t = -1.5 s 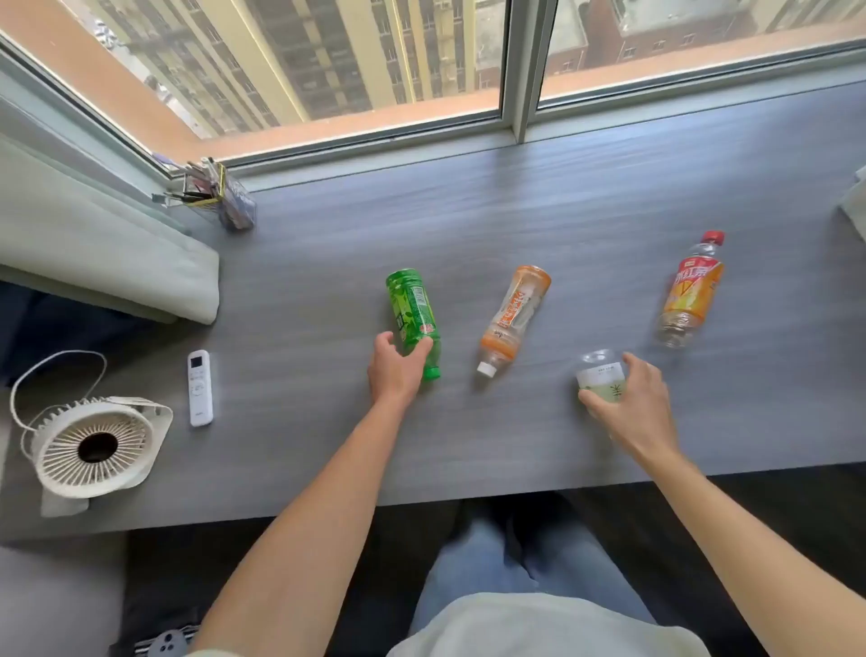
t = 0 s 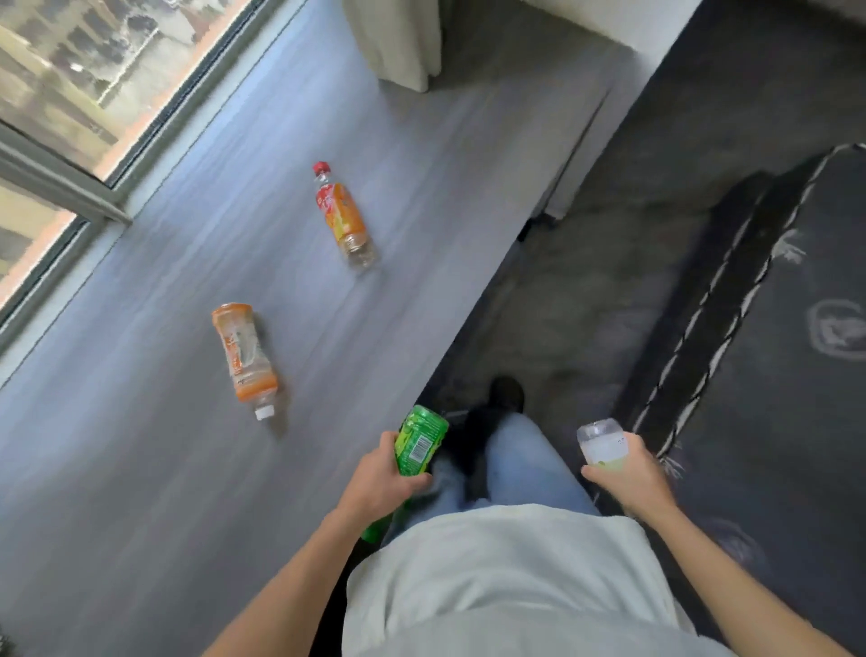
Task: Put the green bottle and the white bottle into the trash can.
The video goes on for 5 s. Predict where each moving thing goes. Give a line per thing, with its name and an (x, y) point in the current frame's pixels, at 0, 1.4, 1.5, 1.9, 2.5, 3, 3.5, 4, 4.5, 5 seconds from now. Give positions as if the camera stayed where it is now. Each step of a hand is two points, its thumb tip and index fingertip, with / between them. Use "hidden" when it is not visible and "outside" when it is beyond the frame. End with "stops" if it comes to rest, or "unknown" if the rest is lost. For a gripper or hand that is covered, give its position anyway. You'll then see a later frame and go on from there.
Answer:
green plastic bottle: (407, 465) (707, 113) (738, 91) (749, 42) outside outside outside outside outside outside
clear bottle with white label: (608, 454) outside outside outside outside outside outside outside outside outside
left hand: (431, 481)/(408, 446) (730, 121)/(702, 109) (760, 99)/(732, 88) (772, 49)/(741, 39) outside outside outside outside outside outside
right hand: (586, 473)/(606, 454) (835, 249)/(848, 254) (848, 233)/(859, 236) outside outside outside outside outside outside outside

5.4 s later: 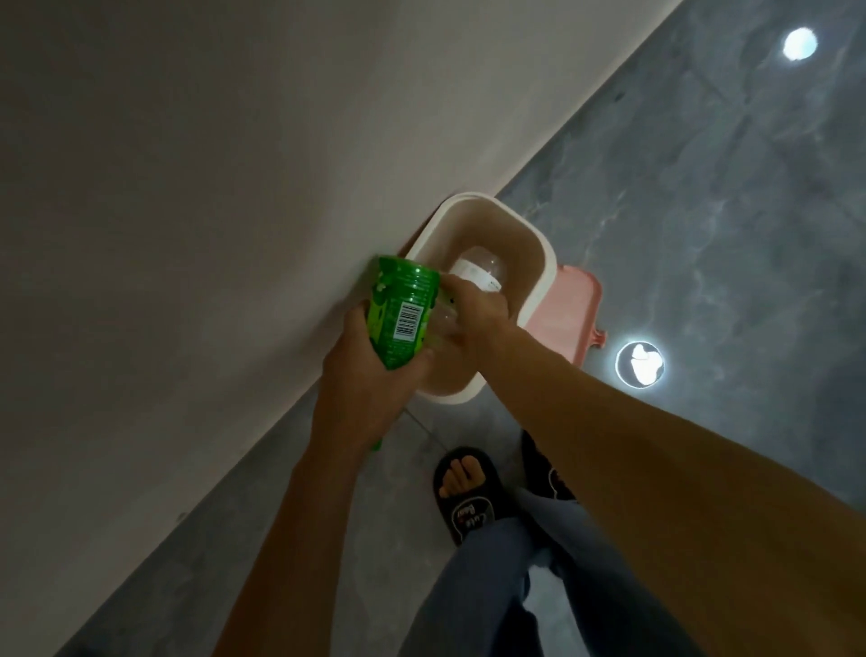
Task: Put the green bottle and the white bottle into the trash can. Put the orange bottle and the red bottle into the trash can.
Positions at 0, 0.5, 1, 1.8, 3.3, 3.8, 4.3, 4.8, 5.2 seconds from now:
green plastic bottle: (398, 332) (407, 321) (476, 289) (474, 310) (474, 310) hidden hidden hidden hidden
clear bottle with white label: (471, 282) hidden hidden (437, 304) (437, 304) hidden hidden hidden hidden
left hand: (435, 352)/(390, 310) (443, 348)/(399, 302) (497, 313)/(459, 269) (452, 417)/(448, 395) unknown
right hand: (433, 277)/(465, 294) (456, 282)/(474, 286) (489, 349)/(537, 258) (592, 431)/(569, 386) unknown

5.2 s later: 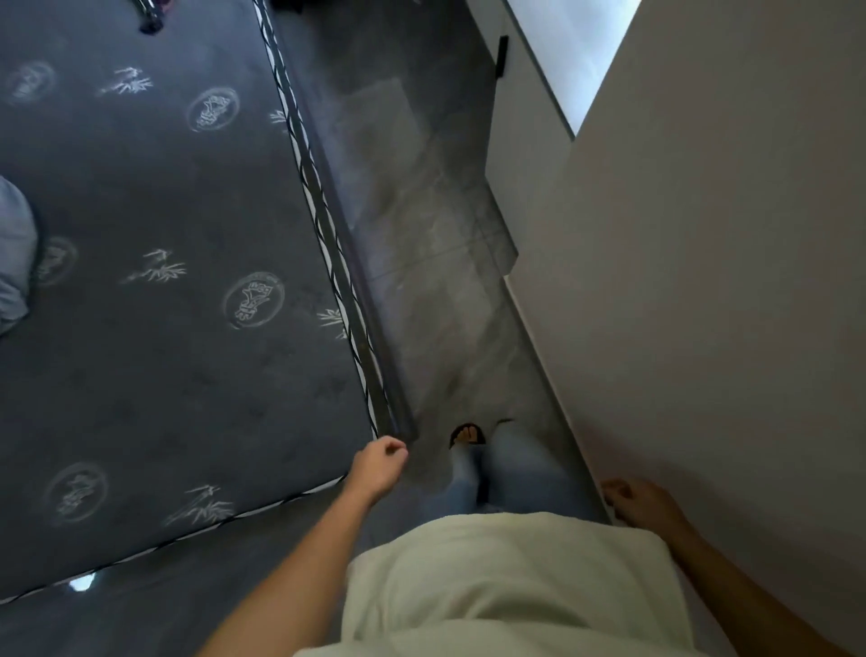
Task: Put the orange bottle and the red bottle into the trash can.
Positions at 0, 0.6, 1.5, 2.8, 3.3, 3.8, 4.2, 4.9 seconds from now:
left hand: (402, 458)/(408, 460) (376, 334)/(380, 339) (331, 61)/(335, 72) outside outside outside outside outside
right hand: (609, 496)/(602, 497) (546, 269)/(544, 276) (484, 125)/(483, 130) outside outside outside outside outside

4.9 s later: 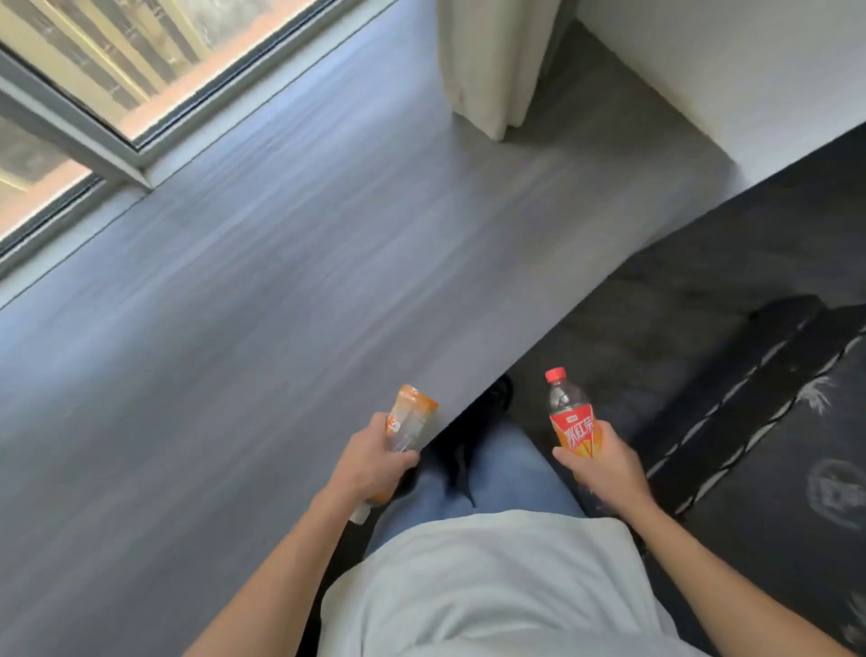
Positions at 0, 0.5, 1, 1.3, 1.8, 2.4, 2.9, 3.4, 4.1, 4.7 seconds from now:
orange bottle with white cap: (399, 439) (570, 373) (605, 333) (694, 275) (865, 215) (851, 157) outside outside outside outside
red-capped bottle with red and yellow label: (576, 431) (717, 519) (854, 417) outside outside outside outside outside outside outside
left hand: (415, 454)/(396, 437) (587, 394)/(568, 365) (631, 351)/(604, 325) (723, 289)/(692, 269) outside/(863, 210) outside/(840, 153) outside outside outside outside
right hand: (555, 451)/(580, 438) (686, 532)/(714, 537) (841, 405)/(841, 423) (857, 404)/(861, 424) outside outside outside outside outside outside

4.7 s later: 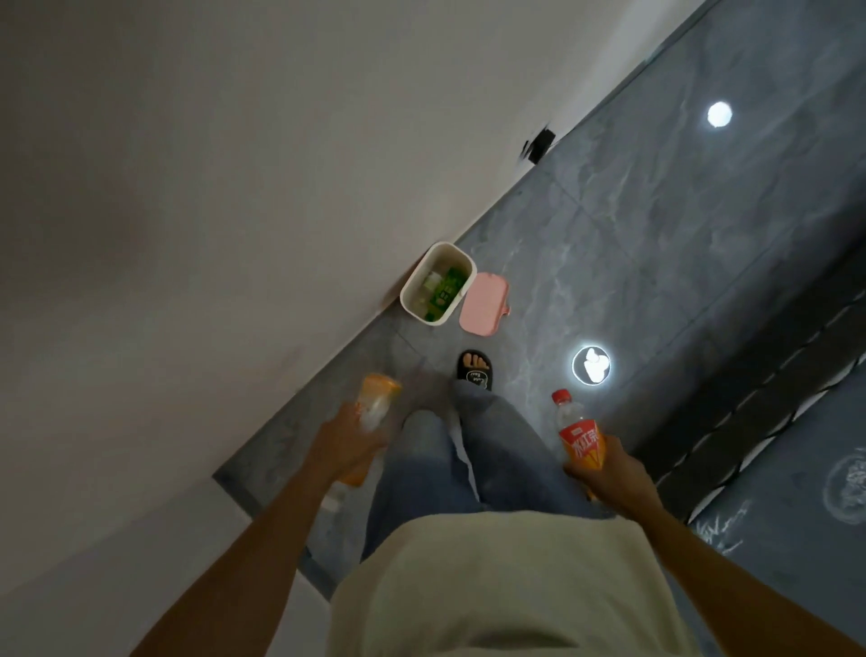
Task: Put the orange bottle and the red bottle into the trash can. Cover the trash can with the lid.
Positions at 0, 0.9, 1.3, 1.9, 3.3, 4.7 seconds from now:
orange bottle with white cap: (364, 429) (407, 294) (415, 291) (439, 274) (448, 286) (448, 286)
red-capped bottle with red and yellow label: (583, 444) (449, 276) (442, 282) hidden (430, 286) (430, 286)
left hand: (388, 436)/(359, 412) (420, 299)/(410, 292) (426, 297)/(414, 279) (449, 285)/(437, 269) (491, 320)/(489, 311) (474, 303)/(480, 300)
right hand: (559, 465)/(592, 446) (438, 275)/(451, 278) (427, 282)/(440, 286) (457, 303)/(458, 290) (514, 315)/(504, 299) (484, 325)/(482, 315)

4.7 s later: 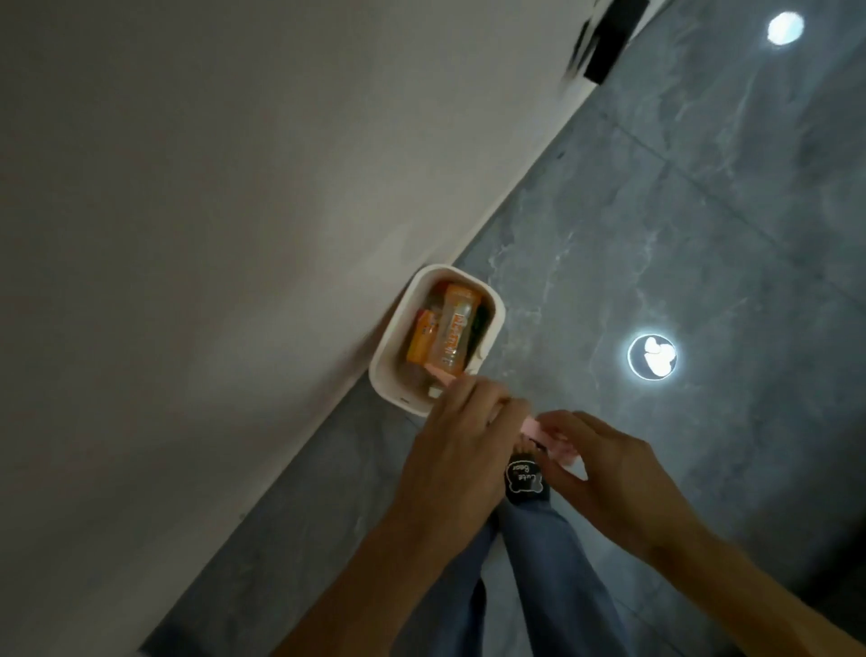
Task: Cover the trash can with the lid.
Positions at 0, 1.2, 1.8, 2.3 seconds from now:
pink trash can lid: (521, 424) (439, 336) stops
left hand: (512, 438)/(524, 409) (447, 387)/(443, 347) (440, 387)/(434, 346) (447, 386)/(437, 345)
right hand: (539, 462)/(532, 432) (481, 357)/(497, 353) (476, 362)/(474, 356) (478, 357)/(481, 353)

